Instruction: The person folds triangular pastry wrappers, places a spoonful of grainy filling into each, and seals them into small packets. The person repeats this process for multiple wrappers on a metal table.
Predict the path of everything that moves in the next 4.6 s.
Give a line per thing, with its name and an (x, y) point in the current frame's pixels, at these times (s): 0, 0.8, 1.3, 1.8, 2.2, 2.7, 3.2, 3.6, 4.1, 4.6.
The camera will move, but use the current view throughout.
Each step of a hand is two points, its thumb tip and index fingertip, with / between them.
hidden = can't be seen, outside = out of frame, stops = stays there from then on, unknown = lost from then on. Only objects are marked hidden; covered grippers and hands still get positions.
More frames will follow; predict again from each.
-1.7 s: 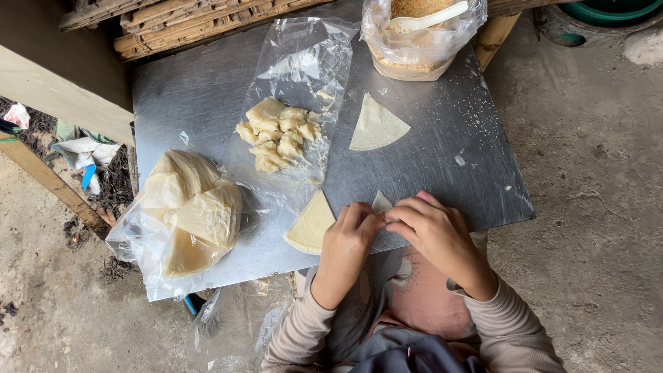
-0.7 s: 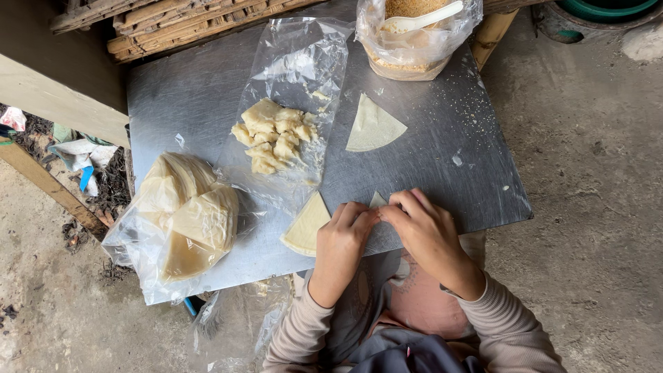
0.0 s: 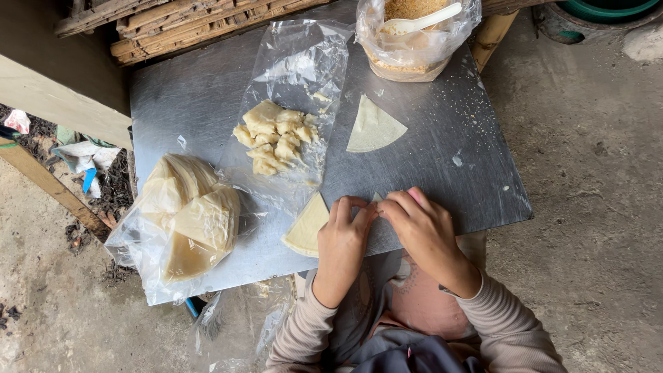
triangular pastry wrapper: (376, 201) (375, 203) (374, 197) (370, 191) (226, 299) hidden hidden hidden hidden hidden
triangular pastry wrapper: (374, 128) (374, 128) (374, 128) (374, 128) (374, 128) (374, 128) (374, 128) (375, 122) (381, 149) (392, 214)
white plastic spoon: (422, 22) (422, 22) (422, 22) (422, 22) (422, 22) (422, 22) (422, 22) (414, 39) (415, 34) (452, 15)
left hand: (375, 215)/(373, 204) (373, 211)/(369, 194) (371, 214)/(366, 191) (365, 202)/(358, 182) (226, 311)/(220, 303) (241, 302)/(236, 298) (345, 189)/(354, 178) (368, 154)/(365, 133) (359, 168)/(366, 161) (371, 243)/(379, 233)
right hand: (387, 212)/(383, 202) (387, 208)/(379, 191) (383, 202)/(375, 182) (416, 202)/(420, 171) (413, 205)/(416, 176) (436, 198)/(445, 177) (447, 64)/(462, 23) (431, 29)/(441, 19) (449, 11)/(438, 11) outside/(486, 3)

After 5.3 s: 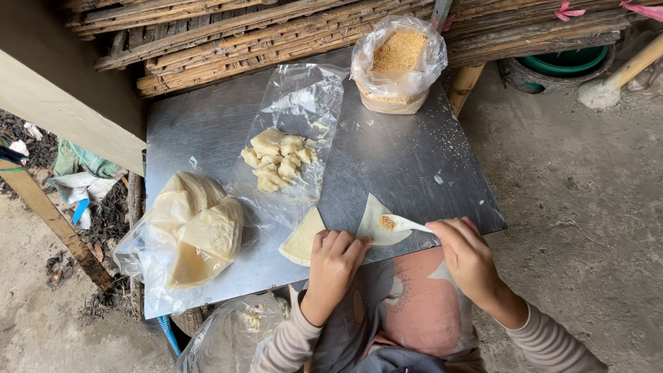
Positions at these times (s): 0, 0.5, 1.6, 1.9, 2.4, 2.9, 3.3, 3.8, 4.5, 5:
triangular pastry wrapper: (380, 224) (381, 224) (384, 222) (381, 221) (380, 219) (379, 219) (378, 216) (377, 210) (377, 208) (374, 204)
white plastic spoon: (406, 224) (409, 199) (409, 71) stops
left hand: (368, 245)/(362, 243) (367, 245)/(367, 236) (384, 253)/(384, 234) (384, 252)/(384, 236) (377, 251)/(381, 235) (372, 251)/(377, 231) (384, 248)/(377, 232) (374, 217)/(373, 209) stops
right hand: (439, 233)/(433, 220) (437, 217)/(436, 209) (421, 235)/(414, 227) (408, 237)/(395, 230) (408, 250)/(391, 237) (402, 248)/(393, 234) (394, 230)/(394, 224) (386, 211)/(391, 209) (391, 226)/(388, 215) (383, 214)/(385, 207)

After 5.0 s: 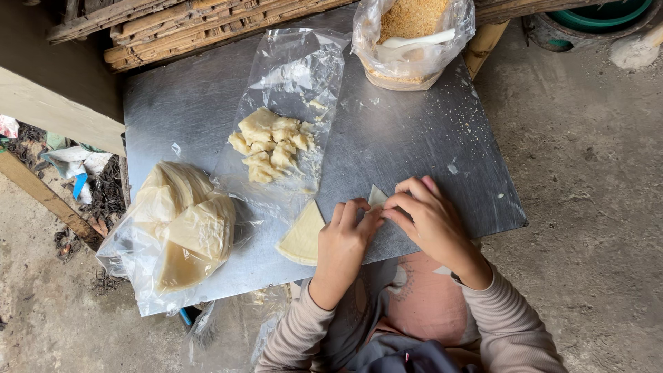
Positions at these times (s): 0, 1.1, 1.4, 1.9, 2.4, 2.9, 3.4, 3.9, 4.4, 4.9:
triangular pastry wrapper: (377, 201) (377, 197) (377, 195) (377, 199) (372, 200) (372, 202) (369, 187) (359, 221) hidden hidden
left hand: (380, 221)/(374, 213) (374, 215)/(374, 202) (377, 213)/(372, 199) (374, 213)/(369, 197) (373, 213)/(368, 195) (372, 214)/(369, 193) (372, 210)/(357, 181) (355, 234)/(349, 218) (213, 352)/(205, 340) (308, 306)/(304, 293)
right hand: (387, 213)/(389, 206) (390, 209)/(383, 197) (388, 208)/(383, 199) (392, 206)/(381, 195) (388, 204)/(379, 190) (386, 204)/(375, 186) (399, 204)/(384, 174) (407, 215)/(403, 195) (394, 217)/(390, 204) (393, 217)/(389, 202)

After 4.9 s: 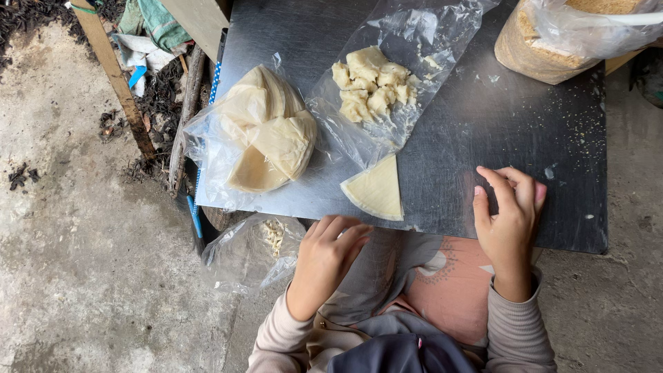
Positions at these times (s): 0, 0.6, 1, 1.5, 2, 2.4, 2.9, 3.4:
small stack of triangular wrappers: (376, 191) (406, 191) (413, 199) (410, 199) (411, 200) (411, 206) (415, 209) (422, 201)
thin triangular pastry wrapper: hidden hidden hidden hidden hidden (415, 193) (437, 184) (411, 194)
left hand: (365, 243)/(366, 229) (412, 216)/(409, 210) (402, 219)/(405, 201) (392, 212)/(392, 205) (392, 214)/(395, 204) (395, 197)/(390, 194) (410, 213)/(403, 181) (396, 191)/(398, 180)
right hand: (476, 188)/(480, 171) (462, 201)/(462, 188) (433, 225)/(435, 207) (429, 227)/(435, 212) (428, 223)/(430, 215) (434, 209)/(437, 205) (466, 193)/(461, 193) (431, 218)/(436, 215)

